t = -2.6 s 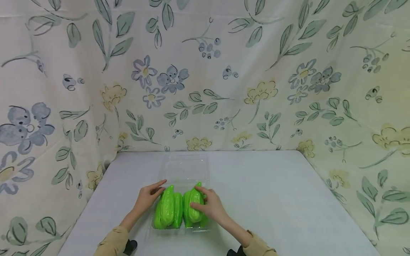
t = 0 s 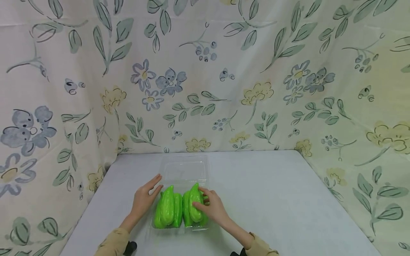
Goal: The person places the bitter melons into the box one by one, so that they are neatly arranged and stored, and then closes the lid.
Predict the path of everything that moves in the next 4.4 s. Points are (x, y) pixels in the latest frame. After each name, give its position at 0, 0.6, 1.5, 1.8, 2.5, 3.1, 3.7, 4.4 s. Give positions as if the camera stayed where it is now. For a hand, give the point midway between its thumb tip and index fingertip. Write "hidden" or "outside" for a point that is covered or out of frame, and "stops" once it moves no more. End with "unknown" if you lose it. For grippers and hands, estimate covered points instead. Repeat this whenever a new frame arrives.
clear plastic clamshell box: (183, 203) (183, 203) (185, 197) (188, 196) (191, 201) (189, 201) (193, 195) (203, 179)
left hand: (160, 183) (153, 176) (160, 174) (163, 176) (160, 187) (156, 222) (162, 217) (178, 194)
right hand: (195, 197) (213, 176) (212, 173) (219, 174) (219, 185) (220, 187) (220, 218) (228, 195)

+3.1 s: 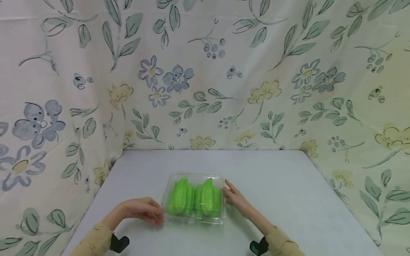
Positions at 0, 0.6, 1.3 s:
clear plastic clamshell box: (194, 198) (198, 193) (208, 176)
left hand: (161, 218) (167, 213) (183, 191)
right hand: (225, 185) (225, 216) (232, 194)

